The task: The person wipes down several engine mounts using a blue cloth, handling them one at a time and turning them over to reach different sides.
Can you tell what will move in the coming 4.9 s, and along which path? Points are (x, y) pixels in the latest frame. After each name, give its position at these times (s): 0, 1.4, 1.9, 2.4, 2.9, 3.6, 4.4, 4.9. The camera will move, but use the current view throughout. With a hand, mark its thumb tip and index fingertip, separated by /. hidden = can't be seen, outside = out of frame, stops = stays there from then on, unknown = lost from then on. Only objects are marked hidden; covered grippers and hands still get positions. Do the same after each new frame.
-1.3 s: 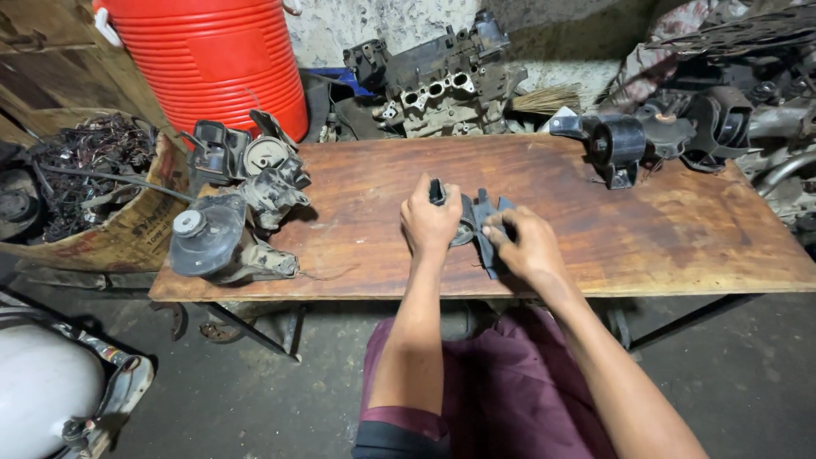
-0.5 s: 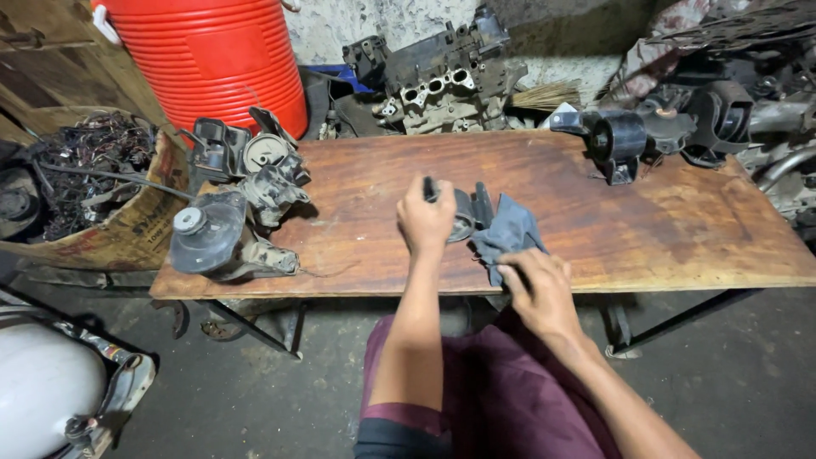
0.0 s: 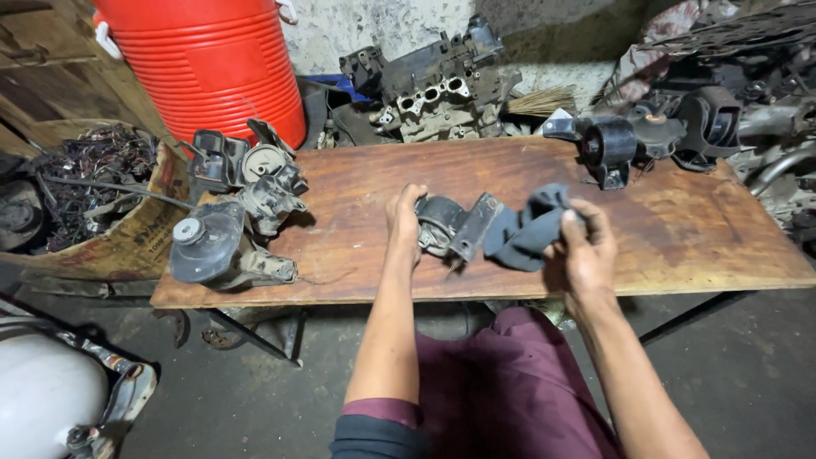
blue cloth: (529, 231) (485, 253) (506, 234) (485, 244) (488, 238) (493, 234) (475, 257) (526, 228)
left hand: (429, 186)/(429, 196) (415, 197)/(421, 205) (424, 197)/(427, 205) (410, 197)/(415, 207) (410, 197)/(415, 204) (413, 194)/(419, 202) (409, 196)/(416, 204) (416, 196)/(422, 204)
right hand: (571, 213)/(573, 203) (479, 226)/(480, 215) (485, 176)/(490, 163) (476, 194)/(470, 194) (466, 187)/(463, 181) (467, 188)/(461, 180) (477, 253)/(473, 244) (568, 190)/(566, 170)

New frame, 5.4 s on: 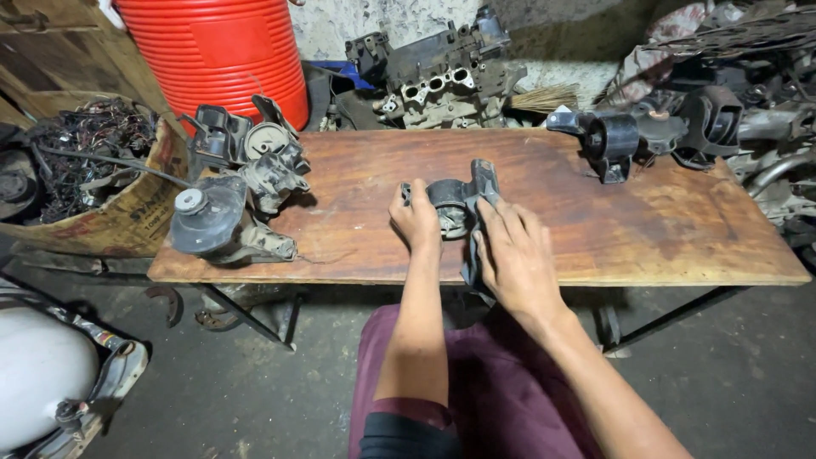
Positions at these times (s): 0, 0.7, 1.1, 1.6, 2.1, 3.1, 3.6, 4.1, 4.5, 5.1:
black engine mount with round rubber bushing: (453, 207) (454, 208) (456, 210) (449, 205) (450, 213) (438, 198) (444, 208) (451, 215) (436, 221) (446, 216)
blue cloth: (473, 261) (479, 267) (514, 263) (470, 253) (524, 263) (473, 236) (479, 229) (504, 228) (474, 240) (493, 257)
left hand: (420, 187)/(425, 198) (421, 185)/(427, 196) (422, 186)/(428, 196) (421, 188)/(426, 195) (422, 187)/(427, 194) (410, 154)/(428, 163) (409, 152)/(453, 167) (474, 174)/(466, 177) (461, 187)/(449, 187) (453, 203)/(431, 189)
right hand: (477, 234)/(478, 203) (495, 242)/(478, 224) (546, 239)/(553, 210) (490, 247)/(478, 220) (553, 241)/(558, 226) (460, 195)/(458, 191) (470, 190)/(469, 181) (517, 186)/(527, 174) (482, 209)/(486, 193) (497, 233)/(499, 225)

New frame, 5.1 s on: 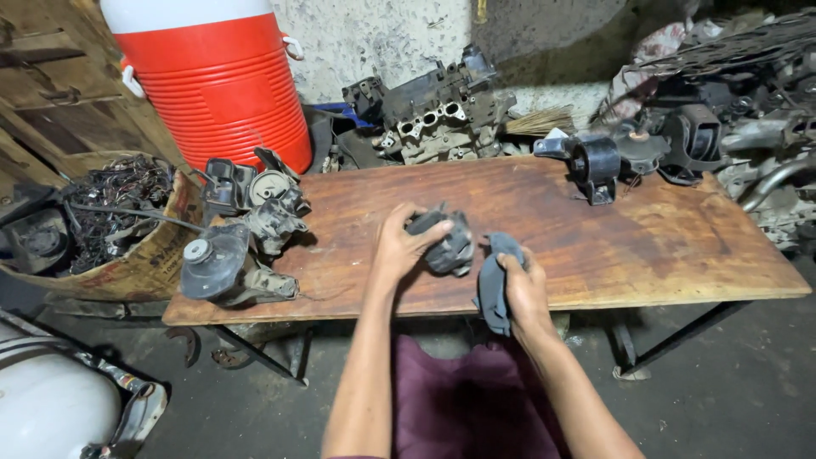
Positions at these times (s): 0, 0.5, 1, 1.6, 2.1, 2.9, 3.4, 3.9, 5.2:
black engine mount with round rubber bushing: (446, 244) (478, 213) (469, 236) (467, 239) (484, 228) (484, 236) (484, 237) (484, 240) (473, 235)
blue cloth: (495, 280) (500, 273) (501, 269) (587, 205) (534, 253) (530, 264) (513, 253) (570, 281) (507, 260)
left hand: (452, 230)/(431, 218) (490, 267)/(468, 220) (489, 254)/(463, 182) (464, 207)/(452, 217) (489, 191)/(477, 198) (486, 200)/(476, 207) (488, 200)/(481, 206) (492, 206)/(483, 210) (483, 198)/(473, 203)
right hand: (497, 257)/(499, 248) (476, 211)/(495, 208) (470, 254)/(452, 212) (624, 142)/(643, 142) (493, 278)/(507, 248) (519, 281)/(521, 241) (511, 275)/(514, 259) (473, 273)/(492, 243) (481, 271)/(488, 248)

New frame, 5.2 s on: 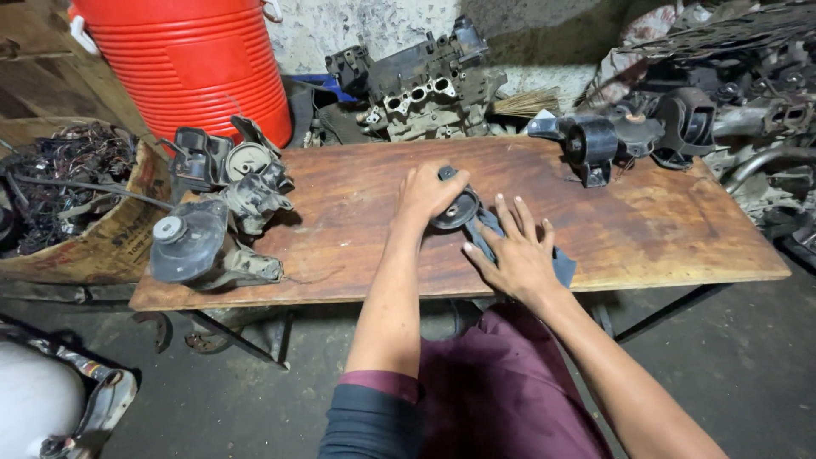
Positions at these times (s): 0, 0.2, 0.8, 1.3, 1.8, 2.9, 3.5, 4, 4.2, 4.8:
blue cloth: (491, 236) (490, 238) (484, 232) (548, 267) (484, 236) (497, 274) (558, 251) (488, 253) (487, 251) (483, 247)
right hand: (466, 247)/(472, 224) (467, 268)/(479, 239) (456, 245)/(477, 222) (447, 239)/(468, 216) (462, 252)/(473, 234) (503, 297)/(477, 247) (555, 231)/(572, 222) (483, 283)/(485, 240) (471, 271)/(482, 231) (466, 266)/(481, 230)

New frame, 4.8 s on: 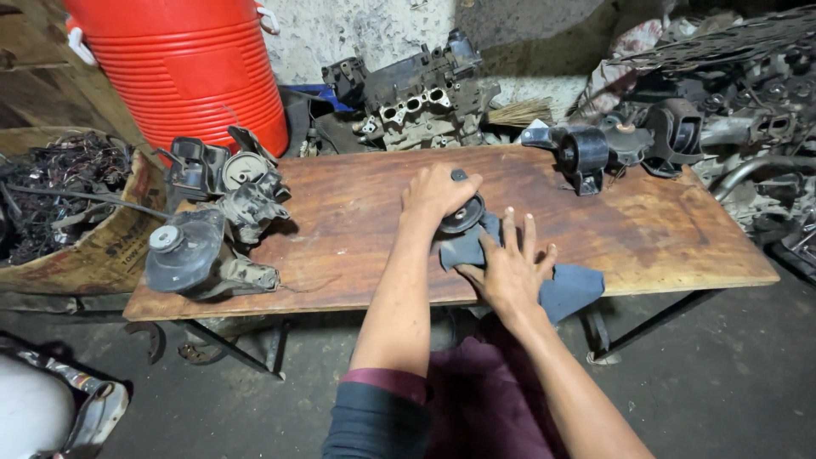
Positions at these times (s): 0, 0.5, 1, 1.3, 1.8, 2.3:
blue cloth: (482, 250) (483, 263) (479, 242) (490, 259) (571, 282) (558, 269)
right hand: (466, 269)/(480, 233) (469, 289)/(489, 252) (455, 256)/(474, 227) (493, 290)/(490, 256) (595, 278)/(582, 276) (586, 258)/(570, 266)

